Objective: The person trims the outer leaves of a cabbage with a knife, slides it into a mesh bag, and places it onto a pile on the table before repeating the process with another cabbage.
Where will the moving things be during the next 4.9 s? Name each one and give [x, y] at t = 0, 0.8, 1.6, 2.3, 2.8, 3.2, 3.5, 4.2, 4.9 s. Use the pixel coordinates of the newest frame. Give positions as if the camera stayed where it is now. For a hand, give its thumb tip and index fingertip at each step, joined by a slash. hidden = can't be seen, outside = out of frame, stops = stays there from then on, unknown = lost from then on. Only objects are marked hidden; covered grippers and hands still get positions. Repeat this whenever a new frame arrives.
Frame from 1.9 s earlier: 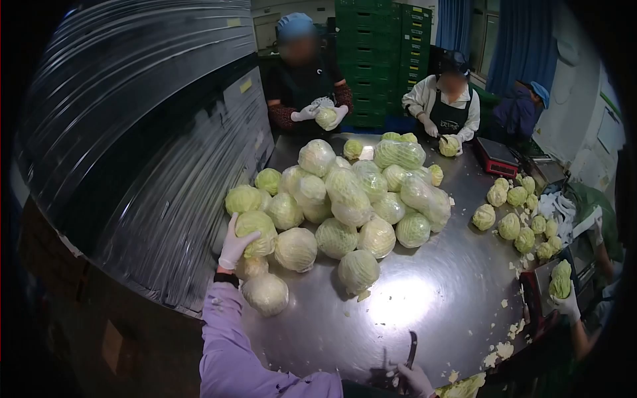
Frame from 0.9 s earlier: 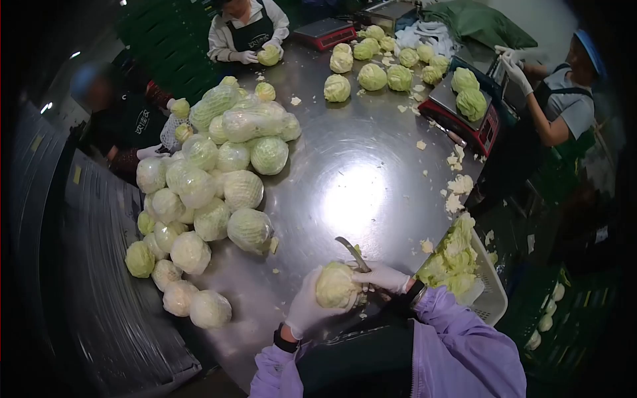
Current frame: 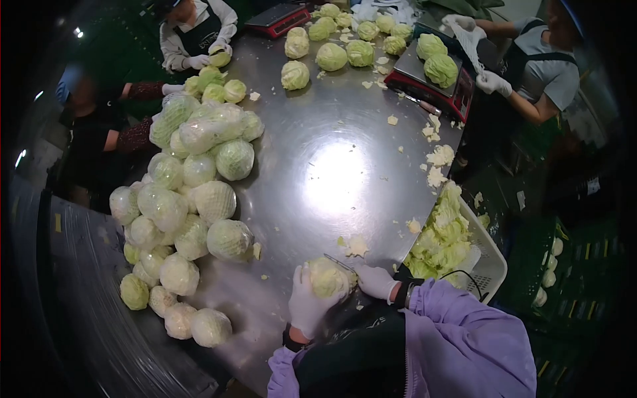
curved knife: [344, 266] [336, 245] [338, 242] [330, 252] [323, 260] [328, 260] [327, 261] [332, 264] [340, 265]
large pale green cabbage: [327, 278] [325, 281] [312, 295] [316, 290] [319, 290] [330, 288] [326, 291] [329, 292] [331, 293]
left hand: [341, 293]/[306, 264] [338, 291]/[300, 270] [312, 309]/[284, 282] [338, 301]/[301, 282] [337, 304]/[303, 276] [350, 302]/[325, 275] [339, 302]/[315, 276] [344, 306]/[327, 277] [348, 311]/[336, 280]
right hand: [360, 277]/[358, 271] [346, 259]/[343, 251] [344, 259]/[348, 251] [328, 290]/[323, 267] [331, 291]/[330, 267] [346, 285]/[347, 272] [335, 288]/[334, 271] [343, 287]/[339, 277] [353, 293]/[342, 272]

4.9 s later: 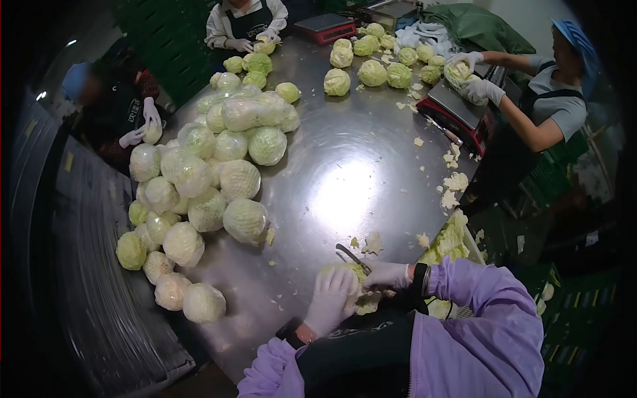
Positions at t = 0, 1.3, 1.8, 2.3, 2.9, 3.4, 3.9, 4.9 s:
curved knife: [354, 260] [297, 259] [308, 261] [428, 245] [351, 272] [365, 235] [376, 198] [348, 252]
large pale green cabbage: [343, 284] [304, 292] [290, 293] [291, 272] [326, 266] [372, 192] [381, 130] [381, 130]
light green cabbage: [131, 250] [131, 250] [131, 250] [131, 250] [131, 250] [131, 250] [136, 245] [321, 267]
left hand: [353, 306]/[350, 272] [324, 306]/[288, 282] [292, 296]/[270, 274] [254, 276]/[278, 258] [291, 273]/[303, 264] [227, 269]/[209, 254] [143, 254]/[113, 248] [280, 272]/[318, 265]
right hand: [363, 287]/[354, 268] [308, 274]/[304, 255] [310, 281]/[307, 273] [430, 256]/[428, 245] [354, 293]/[345, 283] [371, 208]/[348, 214] [377, 195]/[366, 196] [341, 270]/[335, 255]

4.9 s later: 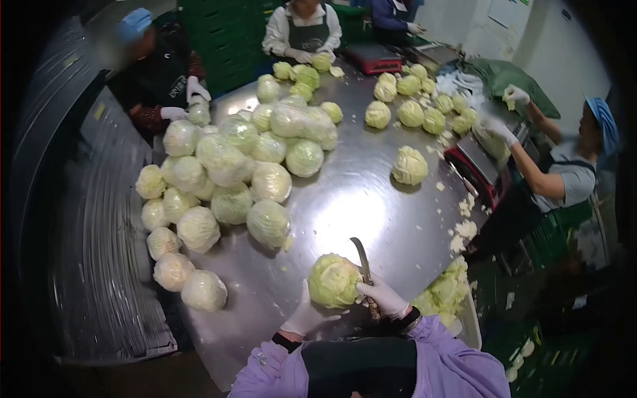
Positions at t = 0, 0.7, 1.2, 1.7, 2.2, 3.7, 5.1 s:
curved knife: [365, 272] [354, 288] [354, 278] [352, 254] [367, 265] [352, 263] [393, 269]
light green cabbage: [334, 282] [336, 290] [331, 296] [345, 286] [322, 298] [328, 305] [328, 284]
left hand: [301, 277]/[335, 279] [348, 305]/[319, 274] [336, 310]/[313, 279] [364, 291]/[344, 272] [322, 311]/[307, 285] [337, 324]/[318, 289] [298, 284]/[329, 273]
right hand: [356, 287]/[351, 273] [368, 306]/[369, 300] [355, 297]/[354, 283] [356, 270]/[356, 259] [366, 282]/[366, 277] [356, 279]/[359, 279] [387, 281]/[383, 265]

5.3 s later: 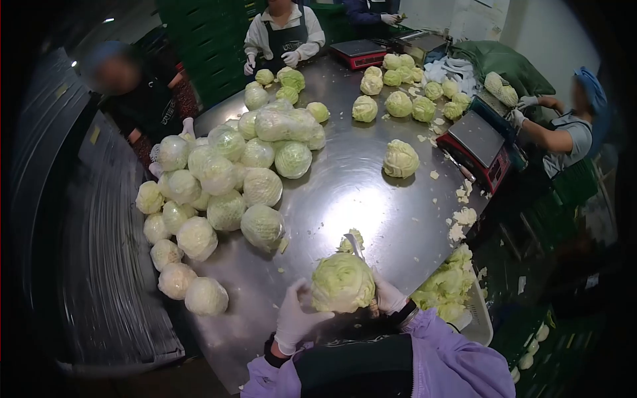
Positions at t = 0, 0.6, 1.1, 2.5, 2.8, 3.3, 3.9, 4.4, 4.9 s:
curved knife: [358, 257] [362, 271] [358, 266] [321, 282] [323, 261] [334, 243] [314, 278] [409, 262] [404, 242]
light green cabbage: [342, 283] [315, 278] [322, 280] [321, 282] [324, 285] [328, 284] [286, 297] [321, 269] [403, 210]
left hand: [331, 314]/[309, 280] [287, 279]/[309, 268] [331, 289]/[301, 269] [329, 297]/[316, 274] [331, 299]/[316, 276] [337, 302]/[312, 273] [283, 298]/[274, 286] [298, 268]/[314, 256] [296, 286]/[285, 273]
right hand: [368, 264]/[349, 267] [350, 276]/[346, 274] [358, 264]/[352, 265] [335, 286]/[336, 262] [334, 270]/[337, 266] [332, 263]/[338, 260] [315, 294]/[313, 285] [396, 275]/[392, 264] [421, 212]/[402, 215]

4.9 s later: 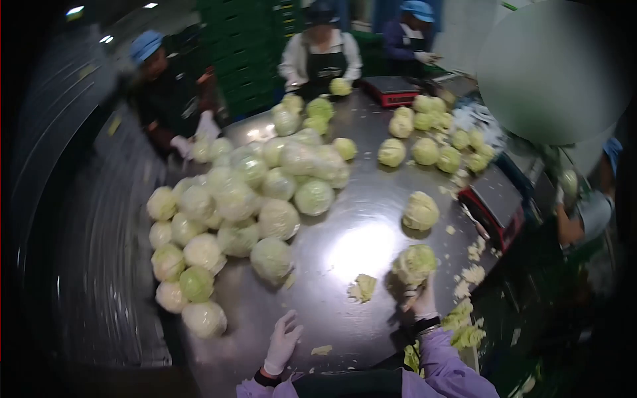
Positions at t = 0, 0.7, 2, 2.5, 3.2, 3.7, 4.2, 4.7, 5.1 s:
curved knife: [411, 297] [334, 285] [355, 341] [354, 328] [330, 318] [339, 322] [380, 317] [354, 309] [419, 317]
light green cabbage: [415, 265] [435, 197] stops
small green cabbage: [197, 284] [185, 278] [343, 341] [347, 343] [330, 337] [326, 339] [317, 335] [316, 335] [311, 313]
loose green cabbage leaf: hidden hidden hidden hidden hidden hidden [361, 336] [396, 327] [396, 327]
left hand: [299, 327]/[290, 312] [206, 286]/[176, 271] [356, 355]/[331, 323] [354, 355]/[338, 327] [336, 352]/[314, 320] [331, 358]/[311, 326] [302, 338]/[313, 325] [296, 326]/[316, 317] [288, 315]/[307, 308]
right hand: [433, 271]/[414, 270] [348, 293]/[350, 280] [363, 357]/[365, 351] [358, 343]/[356, 335] [342, 327]/[341, 318] [334, 339]/[342, 327] [371, 339]/[368, 330] [341, 326]/[339, 317] [408, 336]/[416, 317]

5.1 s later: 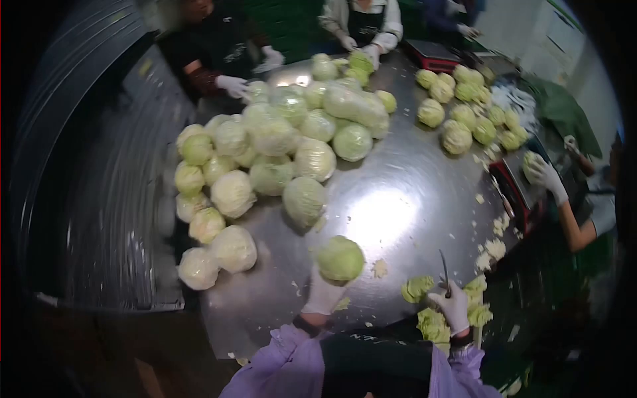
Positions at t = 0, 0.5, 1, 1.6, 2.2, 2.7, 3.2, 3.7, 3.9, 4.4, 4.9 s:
curved knife: [446, 277] [424, 235] [401, 242] [378, 267] [370, 287] [368, 275] [353, 277] [356, 272] [369, 260] [364, 269] [365, 283]
small green cabbage: [339, 259] [435, 204] [457, 153] stops
small yellow-green cabbage: [197, 149] [197, 149] [194, 145] [331, 257] [359, 283] [353, 293] [355, 285] [357, 282] [361, 280] [350, 282] [346, 284]
left hand: [317, 257]/[336, 252] [187, 216]/[182, 208] [210, 156]/[185, 135] [332, 268]/[323, 248] [369, 295]/[347, 267] [356, 301]/[345, 270] [359, 284]/[347, 271] [365, 284]/[356, 274] [366, 285]/[359, 269] [345, 291]/[336, 270] [356, 305]/[334, 268]
right hand: [433, 295]/[442, 276] [450, 219]/[434, 216] [398, 243]/[391, 250] [376, 284]/[375, 271] [378, 309]/[380, 301] [374, 292]/[372, 279] [367, 295]/[371, 270] [368, 286]/[370, 267] [376, 274]/[377, 265] [358, 288]/[366, 269] [354, 290]/[363, 283]

